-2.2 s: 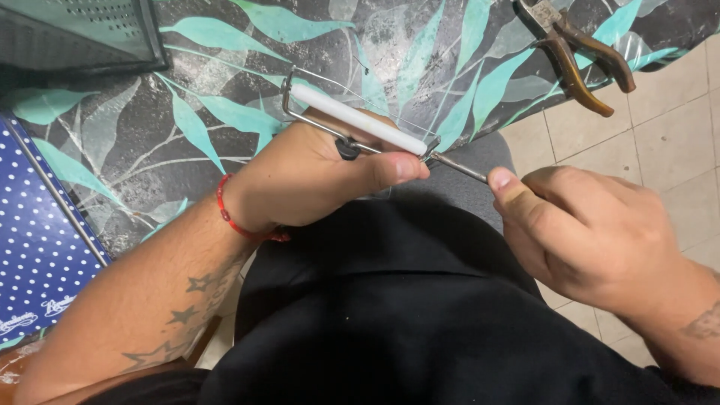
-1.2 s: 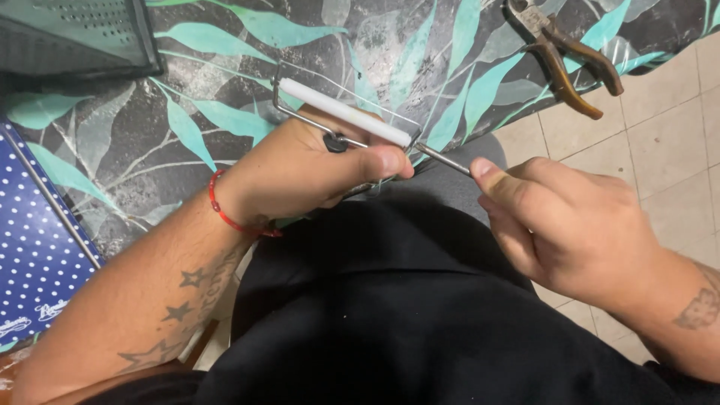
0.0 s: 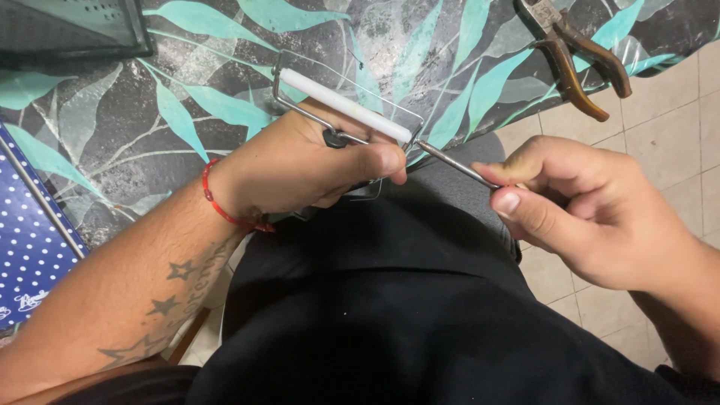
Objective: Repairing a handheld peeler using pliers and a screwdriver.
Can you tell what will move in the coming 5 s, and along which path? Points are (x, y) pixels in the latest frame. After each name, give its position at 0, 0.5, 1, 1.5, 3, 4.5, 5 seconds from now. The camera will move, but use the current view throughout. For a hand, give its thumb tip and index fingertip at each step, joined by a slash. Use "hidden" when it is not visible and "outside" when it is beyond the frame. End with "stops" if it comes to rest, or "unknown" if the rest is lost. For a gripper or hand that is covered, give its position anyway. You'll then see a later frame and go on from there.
metal peeler with white roller: (339, 124) (336, 117) (338, 125) (341, 128) (314, 116) (332, 132) (338, 131)
black and orange screwdriver: (503, 191) (517, 183) (480, 122) (490, 117) (447, 115) (451, 133) (468, 132)
left hand: (394, 158)/(392, 182) (389, 158)/(391, 180) (396, 162)/(408, 160) (400, 168)/(414, 160) (364, 166)/(366, 172) (371, 187)/(377, 201) (382, 184)/(384, 196)
right hand: (507, 203)/(494, 203) (515, 194)/(488, 196) (425, 154)/(420, 138) (428, 153)/(431, 138) (406, 173)/(422, 134) (402, 204)/(447, 167) (410, 203)/(460, 161)

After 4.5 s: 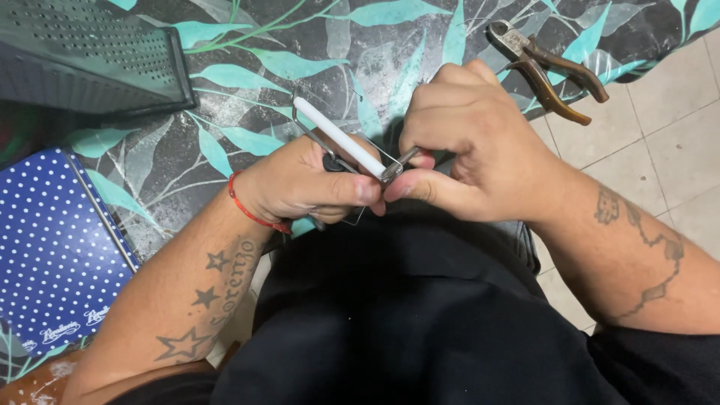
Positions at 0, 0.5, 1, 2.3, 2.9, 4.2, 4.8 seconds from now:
metal peeler with white roller: (334, 150) (339, 149) (338, 149) (329, 159) (334, 167) (340, 173) (354, 182)
black and orange screwdriver: (428, 141) (441, 139) (456, 133) (423, 142) (420, 151) (416, 178) (497, 150)
left hand: (369, 191)/(376, 204) (378, 188)/(382, 200) (383, 185)/(381, 197) (371, 199)/(377, 203) (369, 209)/(381, 213) (368, 211)/(382, 222) (395, 222)/(401, 225)
right hand: (393, 201)/(430, 169) (400, 200)/(439, 163) (403, 190)/(448, 157) (391, 202)/(430, 164) (388, 206)/(414, 173) (384, 240)/(430, 205) (411, 242)/(452, 196)

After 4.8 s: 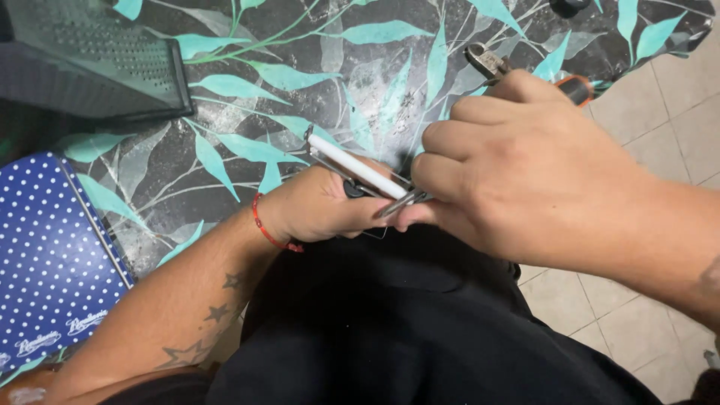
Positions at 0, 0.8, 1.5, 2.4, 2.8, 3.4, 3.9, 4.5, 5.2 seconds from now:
metal peeler with white roller: (354, 179) (349, 173) (334, 143) (302, 113) (292, 111) (307, 116) (318, 119) (316, 120) (325, 125)
black and orange screwdriver: (484, 149) (477, 147) hidden (424, 66) stops
brown-handled cutting pliers: (498, 70) (498, 70) (498, 70) (498, 83) (521, 111) (444, 176) (418, 163) (425, 160) (441, 149)
left hand: (394, 215)/(397, 220) (390, 207)/(397, 205) (382, 163)/(388, 168) (353, 120)/(352, 119) (342, 121)/(348, 121) (359, 138)/(365, 114) (364, 146)/(374, 120) (360, 149)/(375, 118) (370, 162)/(369, 154)
right hand: (411, 230)/(447, 187) (456, 201)/(478, 147) (435, 133)/(404, 106) (494, 118)/(507, 69) (499, 108)/(514, 85) (432, 196)/(422, 174) (418, 185)/(408, 162) (425, 182)/(416, 167) (435, 168)/(440, 141)

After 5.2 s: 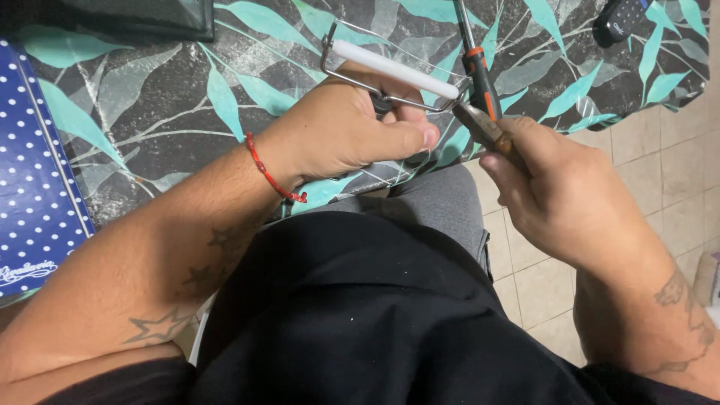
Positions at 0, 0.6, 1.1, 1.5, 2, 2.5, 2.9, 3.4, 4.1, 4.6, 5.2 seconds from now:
metal peeler with white roller: (386, 91) (388, 92) (385, 86) (386, 91) (381, 83) (380, 77) (379, 76) (379, 60) (384, 83) (389, 90) (383, 83)
brown-handled cutting pliers: (501, 144) (497, 141) (488, 132) (489, 135) (485, 135) (498, 134) (511, 84) (496, 128) (483, 128) (480, 129) (489, 125)
left hand: (429, 142)/(423, 134) (430, 140)/(412, 138) (423, 136)/(395, 131) (419, 137)/(396, 131) (417, 130)/(411, 121) (419, 117)/(418, 103) (424, 107)/(432, 94) (423, 67)/(432, 93) (427, 86)/(435, 115) (431, 97)/(446, 96) (429, 94)/(436, 126)
right hand: (485, 163)/(496, 136) (475, 165)/(497, 165) (464, 143)/(481, 134) (468, 139)/(495, 129) (459, 154)/(483, 146) (474, 156)/(466, 151) (467, 103)/(464, 107) (467, 148)/(453, 140) (469, 151)/(476, 96) (465, 150)/(481, 95) (490, 143)/(495, 97)

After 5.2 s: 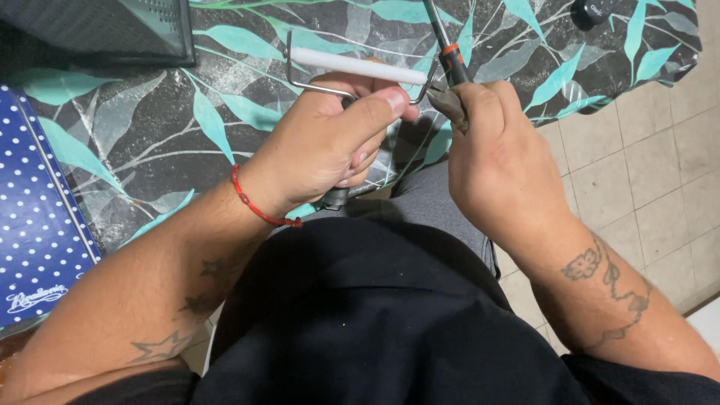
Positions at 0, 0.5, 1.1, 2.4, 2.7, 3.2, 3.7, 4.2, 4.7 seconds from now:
metal peeler with white roller: (352, 88) (356, 93) (358, 101) (364, 98) (362, 98) (362, 98) (373, 114) (357, 94) (358, 94)
brown-handled cutting pliers: (460, 118) (468, 121) (488, 115) (460, 129) (461, 132) (469, 130) (484, 115) (470, 117) (450, 171)
left hand: (396, 94)/(409, 124) (397, 107)/(408, 139) (400, 120)/(405, 152) (403, 104)/(412, 130) (404, 106)/(414, 136) (399, 113)/(410, 145) (405, 139)/(410, 169) (391, 107)/(404, 104) (401, 96)/(398, 106)
right hand: (469, 136)/(466, 90) (479, 137)/(473, 99) (496, 132)/(500, 100) (454, 146)/(462, 112) (458, 146)/(462, 112) (476, 147)/(475, 111) (503, 131)/(507, 96) (469, 132)/(453, 115) (466, 172)/(424, 179)

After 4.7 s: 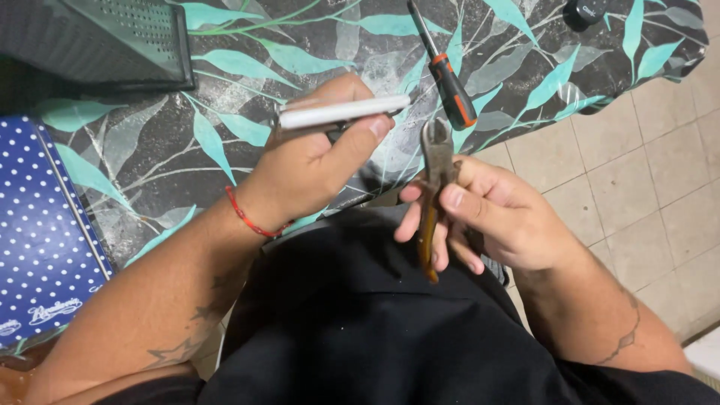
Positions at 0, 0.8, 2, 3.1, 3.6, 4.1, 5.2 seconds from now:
metal peeler with white roller: (341, 121) (342, 156) (343, 165) (336, 172) (319, 180) (317, 185) (314, 125)
brown-handled cutting pliers: (436, 189) (431, 202) (427, 212) (422, 212) (412, 231) (416, 236) (392, 311)
left hand: (381, 122)/(380, 130) (388, 153)/(389, 144) (387, 160)/(395, 142) (378, 163)/(389, 146) (367, 167)/(367, 161) (365, 168)/(368, 164) (352, 114)/(343, 129)
right hand: (452, 190)/(413, 197) (437, 213)/(404, 208) (433, 226)/(407, 224) (425, 221)/(403, 226) (420, 229)/(396, 252) (427, 228)/(399, 265) (398, 341)/(369, 335)

